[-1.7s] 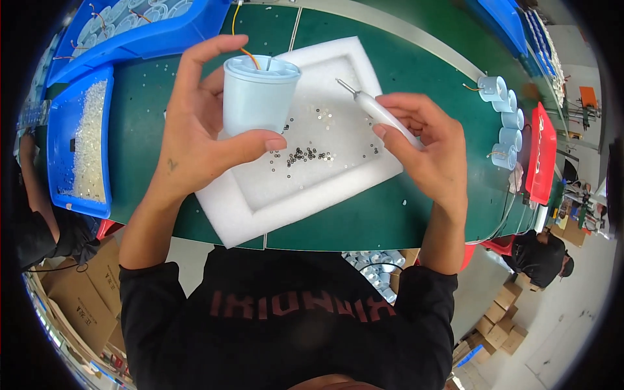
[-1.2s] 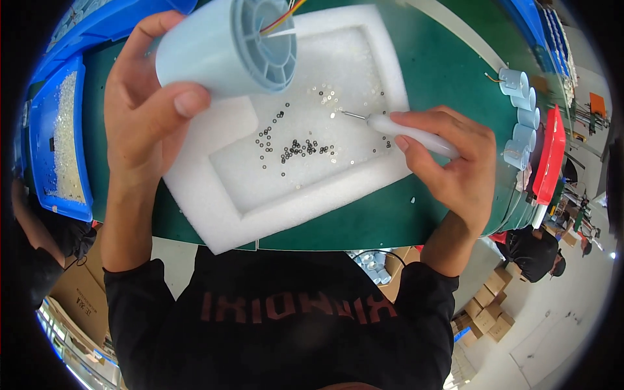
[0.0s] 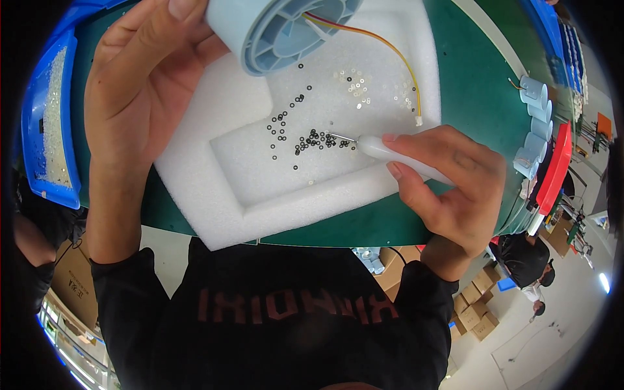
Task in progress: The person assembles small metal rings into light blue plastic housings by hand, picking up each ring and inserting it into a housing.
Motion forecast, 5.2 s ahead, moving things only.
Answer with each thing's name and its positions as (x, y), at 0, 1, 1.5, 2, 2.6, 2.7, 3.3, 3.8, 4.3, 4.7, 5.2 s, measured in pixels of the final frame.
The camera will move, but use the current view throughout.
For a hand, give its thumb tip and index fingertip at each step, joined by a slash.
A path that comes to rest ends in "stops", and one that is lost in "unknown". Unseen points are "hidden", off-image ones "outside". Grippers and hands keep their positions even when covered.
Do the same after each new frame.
white pen-shaped tool with metal tip: (395, 156) (378, 173) (392, 184) (371, 178) (362, 187) (362, 188) (340, 189) (340, 181) (366, 184) (401, 195) (396, 192)
light blue fan housing: (278, 24) (288, 28) (279, 37) (290, 36) (300, 36) (301, 34) (298, 30) (304, 29) (166, 78) (273, 213) (286, 212)
left hand: (141, 21)/outside (151, 16)/outside outside outside outside outside outside outside (115, 2)/(182, 9) (293, 163)/(330, 148) (313, 162)/(331, 148)
right hand: (403, 176)/(399, 141) (390, 196)/(391, 167) (399, 211)/(387, 184) (395, 207)/(383, 181) (382, 229)/(358, 196) (384, 232)/(359, 195) (382, 214)/(357, 188) (376, 220)/(354, 187) (386, 200)/(374, 185) (395, 200)/(407, 192) (389, 201)/(405, 193)

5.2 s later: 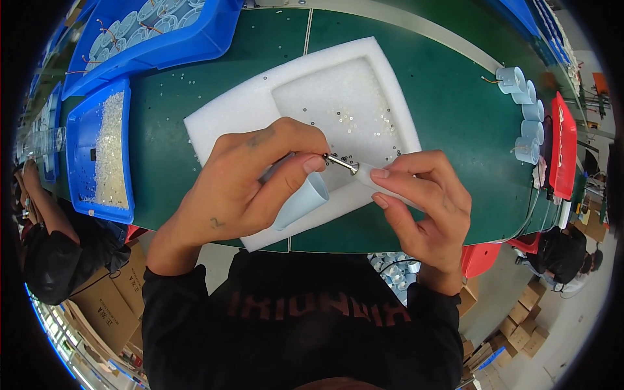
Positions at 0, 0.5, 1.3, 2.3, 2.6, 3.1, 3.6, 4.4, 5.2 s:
white pen-shaped tool with metal tip: (376, 181) (381, 181) (349, 190) (317, 158) (317, 166) (316, 179) (315, 198) (522, 108) (407, 127)
light blue fan housing: (297, 198) (292, 199) (290, 112) (281, 117) (273, 95) (256, 106) (258, 82) hidden hidden
light blue fan housing: (510, 80) (510, 80) (510, 80) (510, 80) (510, 80) (510, 80) (510, 80) (510, 80) (305, 157)
left hand: (311, 164)/(320, 154) (296, 156)/(304, 163) (250, 72)/(286, 89) (253, 113)/(263, 110) (253, 102)/(259, 91) (268, 118)/(195, 73) (268, 102)/(205, 60) outside (320, 206)/(350, 89)
right hand: (380, 195)/(374, 173) (384, 193)/(381, 170) (343, 195)/(344, 166) (316, 166)/(318, 140) (310, 144)/(304, 122) (334, 168)/(295, 108) (300, 185)/(279, 91) (518, 110)/(529, 94) (378, 154)/(369, 122)

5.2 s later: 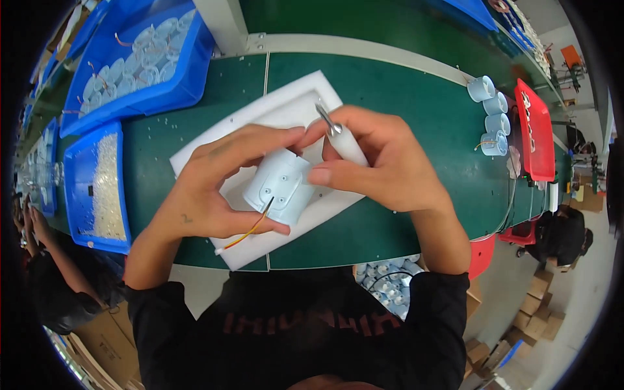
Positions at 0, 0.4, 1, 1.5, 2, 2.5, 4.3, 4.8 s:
white pen-shaped tool with metal tip: (344, 144) (403, 98) (380, 142) (357, 150) (334, 156) (337, 158) (294, 165) (296, 161)
light blue fan housing: (280, 186) (208, 148) (199, 161) (223, 150) (246, 150) (247, 152) (251, 136) (264, 143)
left hand: (283, 223)/(290, 121) (185, 130)/(220, 92) (183, 141)/(218, 102) (182, 138)/(225, 98) (191, 109)/(225, 91) (207, 100)/(235, 95) (213, 132)/(232, 126) (244, 157)/(240, 139)
right hand: (321, 172)/(311, 146) (416, 118)/(380, 83) (346, 144)/(353, 137) (324, 155)/(328, 139) (306, 168)/(309, 149) (311, 169)/(313, 153) (301, 179)/(299, 163) (297, 176)/(293, 149)

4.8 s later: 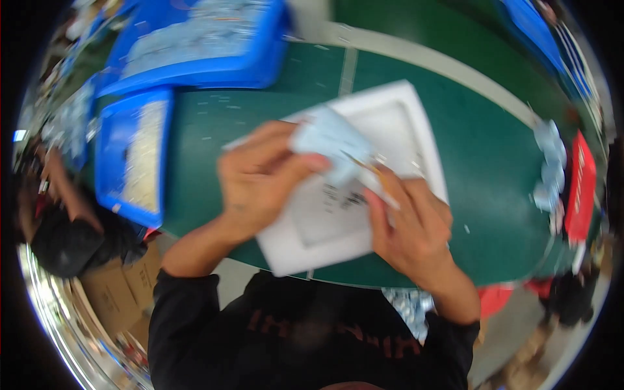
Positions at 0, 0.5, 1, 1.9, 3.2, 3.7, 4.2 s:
white pen-shaped tool with metal tip: (375, 183) (390, 213) (403, 240) (366, 257) (353, 251) (512, 214) (557, 223)
light blue fan housing: (331, 144) (362, 159) (371, 190) (343, 175) (336, 168) (245, 78) hidden
left hand: (323, 167)/(321, 145) (362, 188)/(360, 150) (361, 199)/(365, 149) (332, 186)/(353, 159) (336, 185)/(328, 162) (246, 97)/(230, 39) outside/(204, 7)
right hand: (372, 199)/(376, 171) (396, 187)/(401, 169) (403, 208)/(398, 187) (370, 249)/(345, 204) (364, 253)/(340, 205) (509, 207)/(517, 182) (542, 218)/(557, 206)

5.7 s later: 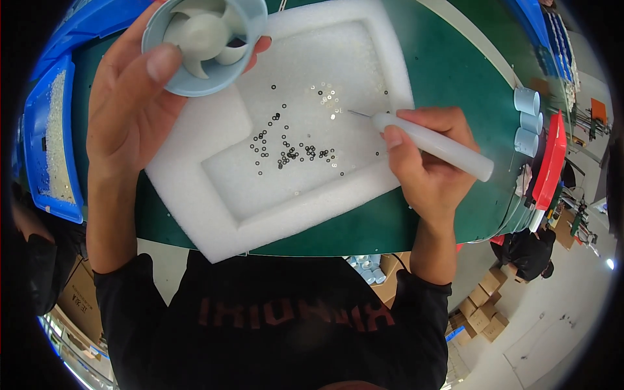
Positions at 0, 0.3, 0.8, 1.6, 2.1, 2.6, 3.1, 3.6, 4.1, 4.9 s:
white pen-shaped tool with metal tip: (429, 142) (425, 139) (418, 138) (394, 137) (357, 141) (335, 126) (356, 134) (333, 137) (325, 151) (327, 239)
light blue fan housing: (205, 39) (206, 49) (175, 52) (170, 52) (175, 60) (187, 44) (226, 41) (253, 68) (268, 87) (276, 105)
left hand: (158, 36)/outside (148, 99)/(207, 5) (113, 58)/outside (96, 40)/outside (94, 39)/outside (100, 14)/outside (165, 35)/(224, 14) (209, 64)/(245, 49) (244, 121)/(242, 81) (262, 123)/(248, 78)
right hand: (385, 129)/(402, 120) (379, 127)/(399, 121) (373, 125)/(393, 117) (393, 148)/(402, 119) (356, 149)/(358, 122) (355, 147)/(348, 125) (359, 146)/(361, 118) (338, 151)/(344, 118) (314, 161)/(318, 129) (308, 219)/(272, 159)

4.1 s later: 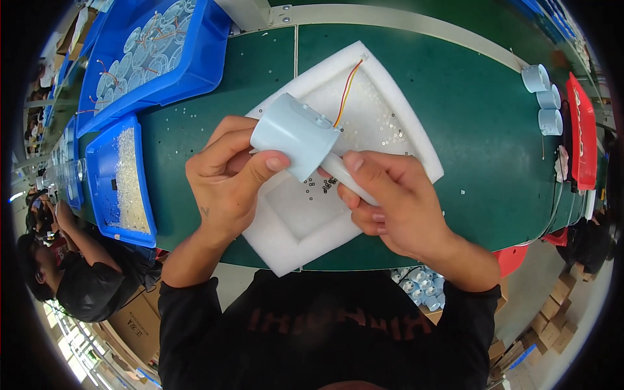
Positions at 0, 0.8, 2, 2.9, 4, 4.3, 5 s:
white pen-shaped tool with metal tip: (346, 175) (355, 243) (560, 158) (563, 173) (362, 92) (422, 112) (411, 116)
light blue fan housing: (295, 136) (299, 147) (125, 51) hidden hidden hidden hidden
light blue fan housing: (550, 122) (550, 122) (550, 122) (559, 148) (196, 140) (227, 136) (206, 134)
left hand: (283, 162)/(277, 135) (301, 163)/(265, 136) (127, 28)/(120, 39) (114, 23)/(104, 24) (162, 132)/(193, 97) (172, 119)/(233, 84) (157, 139)/(227, 77)
right hand: (338, 184)/(339, 160) (344, 232)/(300, 183) (544, 159)/(551, 148) (542, 153)/(551, 147) (351, 121)/(348, 95) (384, 115)/(390, 108) (373, 119)/(386, 113)

